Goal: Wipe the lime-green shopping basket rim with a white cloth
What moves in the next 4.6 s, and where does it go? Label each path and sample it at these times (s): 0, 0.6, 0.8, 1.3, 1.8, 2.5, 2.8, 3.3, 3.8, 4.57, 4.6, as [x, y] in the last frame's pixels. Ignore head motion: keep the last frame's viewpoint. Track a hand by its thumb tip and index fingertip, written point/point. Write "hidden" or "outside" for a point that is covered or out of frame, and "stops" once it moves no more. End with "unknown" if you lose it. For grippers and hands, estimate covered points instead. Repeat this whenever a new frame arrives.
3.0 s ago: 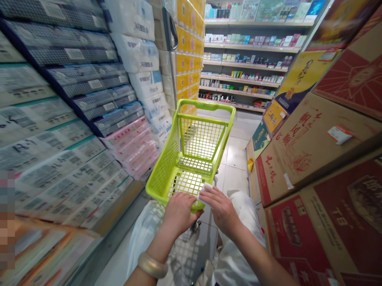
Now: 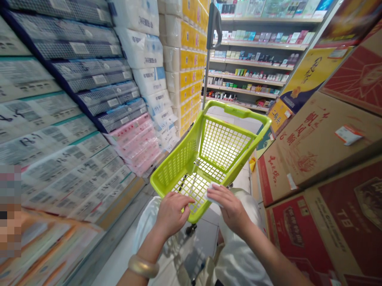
white cloth: [211, 189] [211, 188] [202, 201] [212, 188] [215, 184] [216, 175] [214, 177] [227, 168] [228, 169] [213, 177] [218, 173]
left hand: [187, 205]/[195, 203] [186, 207]/[195, 206] [186, 207]/[195, 206] [185, 207]/[195, 206] [185, 208]/[195, 207] [208, 201]/[205, 191] [212, 193]/[208, 190] [207, 198]/[208, 194] [203, 200]/[202, 197] [198, 198]/[199, 194] [198, 198]/[199, 194]
right hand: [219, 202]/[205, 197] [217, 204]/[203, 197] [212, 214]/[197, 212] [219, 201]/[205, 196] [220, 198]/[206, 191] [222, 185]/[209, 179] [222, 185]/[209, 181] [232, 179]/[220, 172] [232, 179]/[220, 171] [220, 187]/[207, 179] [224, 184]/[211, 176]

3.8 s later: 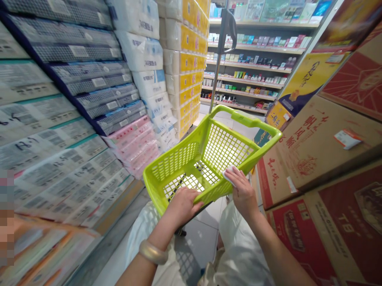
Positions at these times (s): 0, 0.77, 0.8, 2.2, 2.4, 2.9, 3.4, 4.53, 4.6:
white cloth: [229, 172] [213, 180] [218, 177] [228, 177] [211, 183] [215, 183] [231, 173] [226, 173] [225, 173]
left hand: [203, 204]/[202, 201] [198, 202]/[199, 198] [198, 202]/[199, 197] [192, 209]/[192, 205] [192, 210]/[191, 206] [208, 200]/[205, 181] [213, 196]/[212, 182] [209, 191]/[209, 183] [208, 192]/[209, 183]
right hand: [232, 183]/[220, 175] [221, 190]/[208, 183] [225, 188]/[211, 180] [232, 187]/[220, 177] [218, 194]/[204, 188] [224, 192]/[211, 185] [235, 184]/[223, 174] [235, 180]/[223, 172] [233, 182]/[220, 175]

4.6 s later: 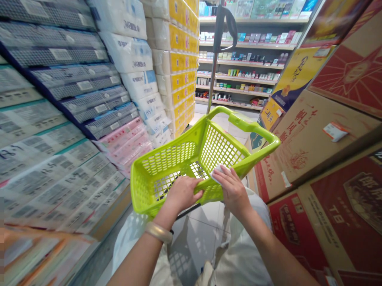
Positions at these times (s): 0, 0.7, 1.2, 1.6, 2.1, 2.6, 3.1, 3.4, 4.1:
white cloth: [217, 172] [230, 166] [230, 165] [231, 165] [232, 167] [242, 164] [261, 159] [249, 164] [238, 172]
left hand: [202, 191]/[203, 182] [201, 190]/[202, 182] [200, 189]/[201, 183] [196, 189]/[197, 184] [191, 190]/[191, 184] [227, 189]/[225, 164] [235, 180]/[231, 176] [233, 182]/[228, 178] [227, 184]/[223, 181]
right hand: [225, 180]/[212, 174] [236, 175]/[224, 166] [239, 173]/[226, 166] [239, 173]/[226, 166] [241, 178]/[226, 169] [249, 175]/[234, 165] [262, 170]/[249, 158] [252, 175]/[239, 165] [249, 185]/[235, 175]

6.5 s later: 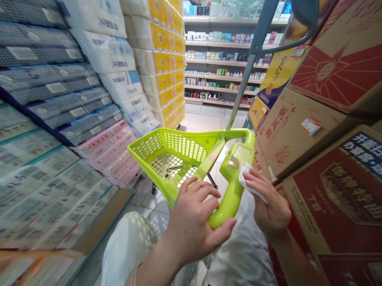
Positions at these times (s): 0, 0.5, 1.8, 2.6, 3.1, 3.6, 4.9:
lime-green shopping basket cart: [191, 164] [189, 165] [172, 163] [173, 160] [176, 159] [171, 159] [168, 159]
white cloth: [246, 175] [230, 180] [196, 158] [210, 164] [195, 182] [203, 170] [224, 162]
left hand: [234, 219]/[223, 215] [212, 223]/[207, 218] [198, 197]/[188, 199] [192, 198]/[183, 197] [186, 198]/[175, 195] [179, 201]/[165, 197] [210, 187]/[201, 158]
right hand: [252, 194]/[245, 187] [240, 193]/[226, 186] [205, 156]/[193, 159] [217, 178]/[202, 171] [211, 192]/[194, 185] [212, 182]/[196, 174] [225, 173]/[212, 162]

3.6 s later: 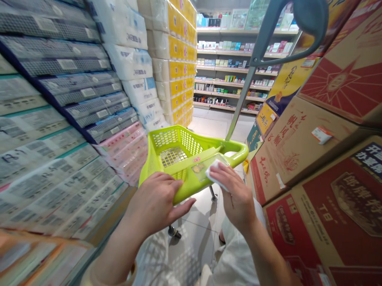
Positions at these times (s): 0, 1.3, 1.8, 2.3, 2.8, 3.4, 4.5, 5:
white cloth: [215, 171] [234, 164] [223, 170] [231, 169] [241, 169] [221, 176] [229, 186] [239, 181]
left hand: [192, 198]/[179, 194] [220, 187]/[212, 159] [216, 188]/[211, 165] [207, 194]/[207, 169] [202, 196]/[204, 169] [200, 197]/[203, 170] [185, 193]/[187, 165] [231, 207]/[229, 182]
right hand: [223, 182]/[209, 173] [235, 175]/[223, 164] [232, 180]/[219, 170] [236, 181]/[225, 170] [241, 182]/[233, 170] [233, 186]/[219, 177] [238, 195]/[227, 189] [241, 194]/[234, 185]

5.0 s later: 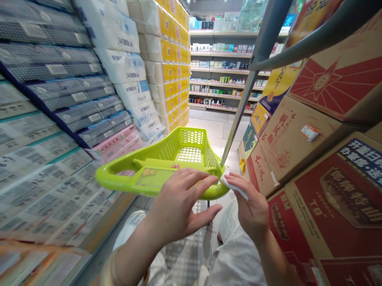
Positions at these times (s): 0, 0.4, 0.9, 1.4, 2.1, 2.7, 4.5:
white cloth: [230, 180] [233, 177] [216, 181] [200, 187] [197, 184] [198, 168] [188, 175]
left hand: [220, 206]/[218, 182] [226, 210]/[209, 191] [213, 208]/[198, 196] [189, 193]/[178, 195] [194, 168]/[194, 165] [185, 181]/[182, 180] [170, 193]/[169, 185]
right hand: [233, 193]/[225, 184] [235, 189]/[228, 181] [224, 188]/[214, 184] [211, 193]/[201, 190] [206, 188]/[195, 185] [201, 173]/[191, 168] [195, 182]/[182, 172]

